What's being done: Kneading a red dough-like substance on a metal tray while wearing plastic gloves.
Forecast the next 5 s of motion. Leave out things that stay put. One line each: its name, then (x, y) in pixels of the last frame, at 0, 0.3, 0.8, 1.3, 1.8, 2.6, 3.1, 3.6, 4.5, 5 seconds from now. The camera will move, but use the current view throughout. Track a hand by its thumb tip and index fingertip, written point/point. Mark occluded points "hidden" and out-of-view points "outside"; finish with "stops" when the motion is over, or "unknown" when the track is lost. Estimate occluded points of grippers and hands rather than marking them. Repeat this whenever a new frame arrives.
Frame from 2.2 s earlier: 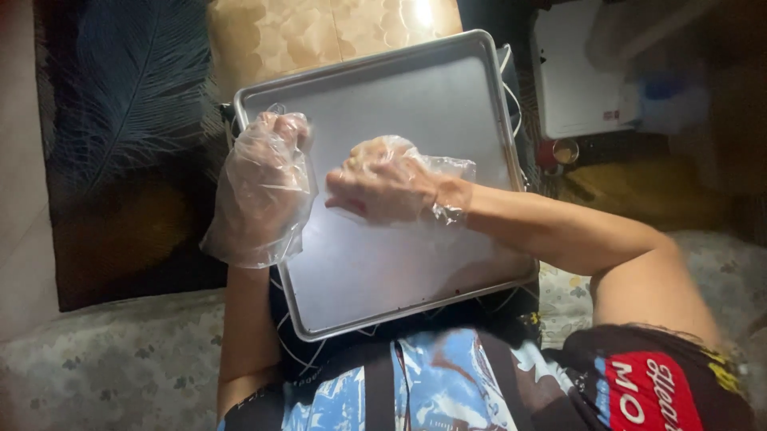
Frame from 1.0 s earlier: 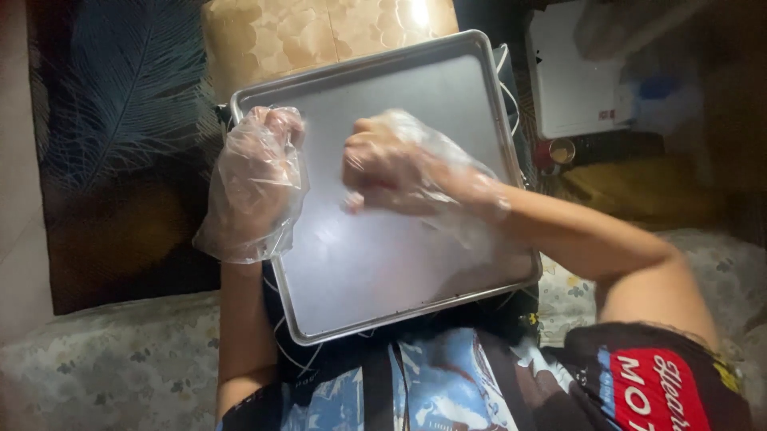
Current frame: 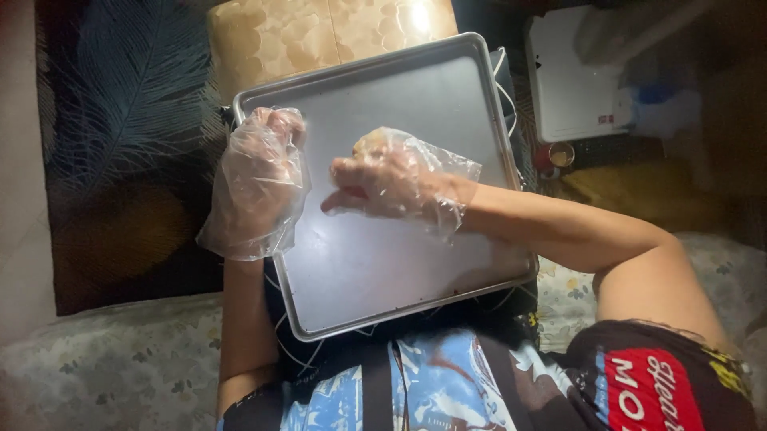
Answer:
red dough lump: (357, 192) (380, 177) (376, 174) (373, 171) (412, 176) (394, 175) (390, 179) (385, 183) (389, 193) (388, 178)
left hand: (284, 130)/(301, 139) (289, 133)/(302, 140) (298, 126)/(299, 132) (294, 131)/(303, 134) (411, 229)/(421, 183) (412, 223)/(395, 194) (418, 187)/(393, 176) (410, 214)/(389, 165) (409, 222)/(397, 174) (413, 172)/(392, 191)
right hand: (324, 211)/(352, 189) (381, 252)/(387, 216) (329, 230)/(330, 190) (377, 245)/(367, 190) (476, 157)/(481, 115) (425, 185)/(423, 175) (423, 163)/(407, 161) (437, 164)/(411, 158) (437, 160)/(412, 161) (431, 159)/(415, 156)

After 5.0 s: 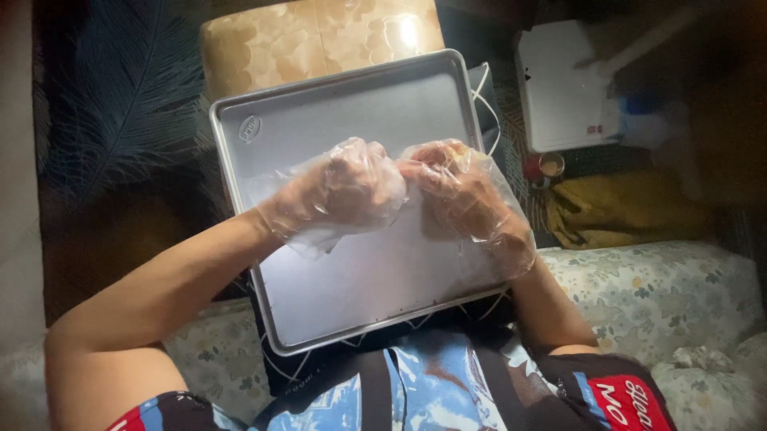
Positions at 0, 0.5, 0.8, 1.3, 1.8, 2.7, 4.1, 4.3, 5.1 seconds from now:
red dough lump: (372, 188) (369, 171) hidden hidden hidden hidden (361, 155) (369, 161) hidden
left hand: (398, 181)/(377, 200) (390, 182)/(388, 173) (385, 192)/(369, 193) (401, 177)/(385, 204) (386, 235)/(364, 231) (383, 203)/(364, 202) (389, 180)/(374, 144) (385, 232)/(385, 186) (387, 184)/(376, 196)
right hand: (415, 169)/(399, 166) (422, 170)/(397, 165) (418, 171)/(401, 171) (415, 173)/(403, 167) (416, 173)/(398, 168) (418, 175)/(398, 169) (420, 176)/(407, 175) (430, 190)/(411, 174) (408, 192)/(392, 172)

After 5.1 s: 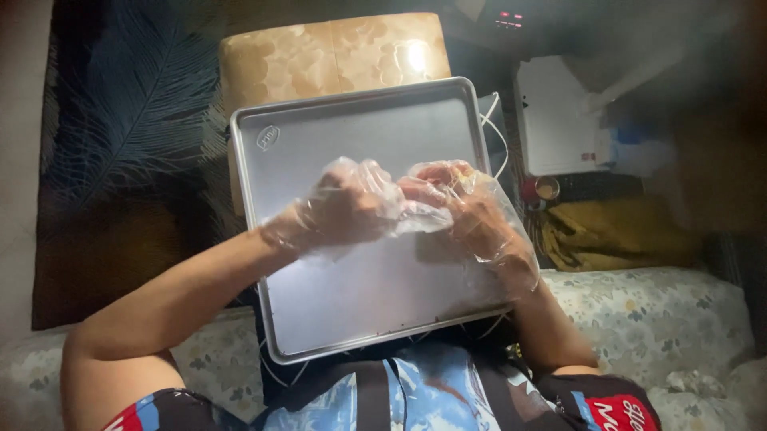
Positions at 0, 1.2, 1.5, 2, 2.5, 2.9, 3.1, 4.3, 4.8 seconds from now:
left hand: (393, 195)/(383, 206) (404, 228)/(387, 198) (396, 242)/(404, 207) (421, 199)/(379, 201) (396, 217)/(383, 206) (402, 194)/(380, 197) (386, 180)/(371, 171) (397, 218)/(389, 215) (408, 193)/(389, 202)
right hand: (413, 203)/(398, 183) (428, 193)/(397, 180) (422, 194)/(403, 186) (422, 194)/(396, 182) (418, 196)/(398, 184) (425, 189)/(400, 181) (425, 193)/(398, 181) (424, 197)/(400, 181) (428, 191)/(398, 183)

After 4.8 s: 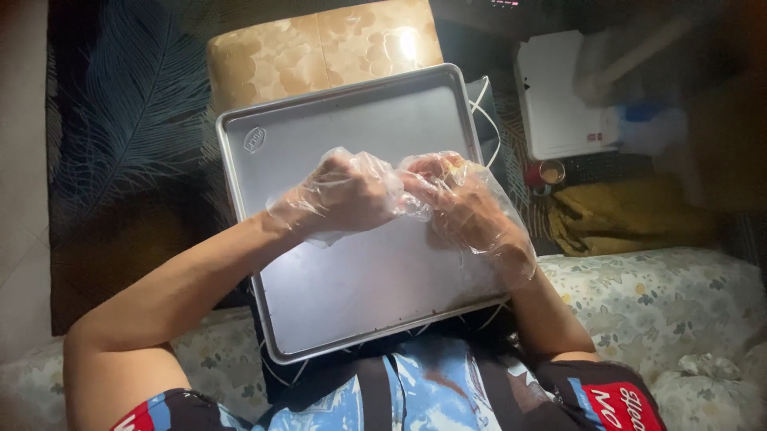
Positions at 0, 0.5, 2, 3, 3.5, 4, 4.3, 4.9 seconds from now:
red dough lump: hidden hidden hidden (335, 220) (335, 220) (344, 212) (349, 207) (357, 200)
left hand: (400, 189)/(381, 199) (389, 214)/(377, 198) (406, 199)/(371, 210) (352, 30)/(336, 19) (342, 79)/outside (390, 243)/(371, 206) (391, 197)/(368, 203) (372, 220)/(348, 183)
right hand: (419, 186)/(388, 180) (421, 186)/(391, 181) (407, 191)/(391, 178) (359, 179)/(327, 190) (307, 255)/(279, 273) (412, 217)/(420, 230) (416, 207)/(422, 215) (355, 245)/(332, 187)

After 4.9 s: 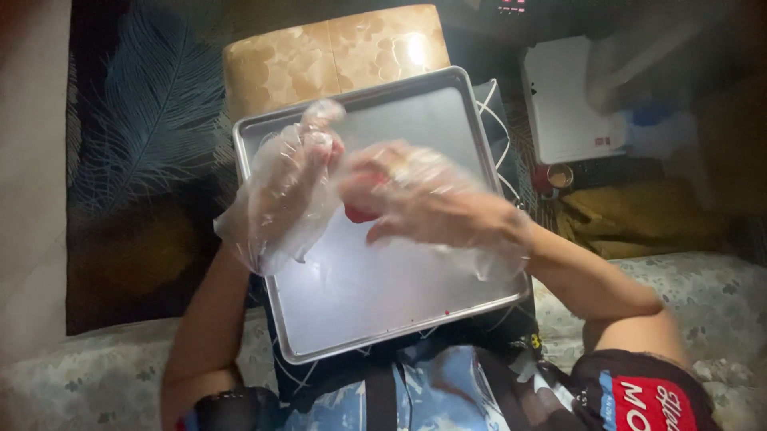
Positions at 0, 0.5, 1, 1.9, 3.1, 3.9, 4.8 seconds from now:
red dough lump: (363, 201) (356, 223) (385, 229) (392, 186) hidden (366, 206) hidden
left hand: (378, 220)/(354, 185) (375, 215)/(358, 183) (367, 212)/(356, 182) (347, 204)/(350, 178) (331, 191)/(347, 168) (316, 183)/(341, 161) (302, 164)/(335, 142)
right hand: (361, 246)/(339, 189) (337, 235)/(350, 216) (364, 271)/(324, 217) (379, 222)/(382, 205) (341, 243)/(354, 222) (350, 264)/(353, 210) (405, 232)/(393, 223)

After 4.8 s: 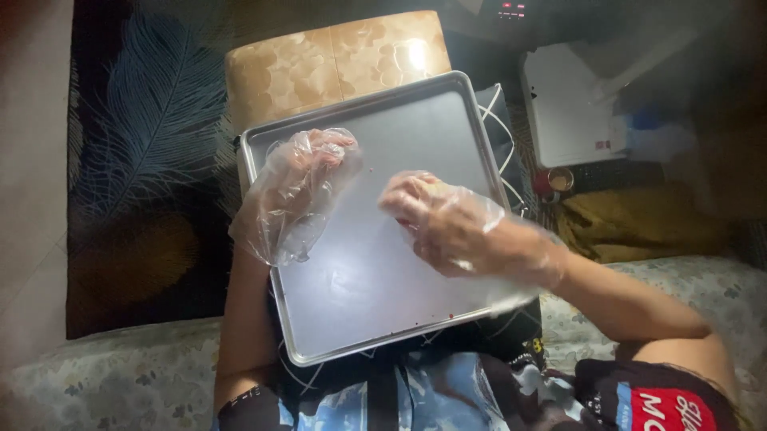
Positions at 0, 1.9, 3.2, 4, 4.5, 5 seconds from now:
left hand: (307, 169)/(339, 146) (293, 179)/(272, 155) (249, 155)/(305, 134) (251, 149)/(311, 142) (272, 162)/(295, 146) (280, 193)/(293, 176)
right hand: (409, 237)/(396, 228) (363, 141)/(356, 120) (404, 202)/(374, 198) (334, 248)/(344, 242) (393, 241)/(355, 231) (348, 226)/(358, 213)

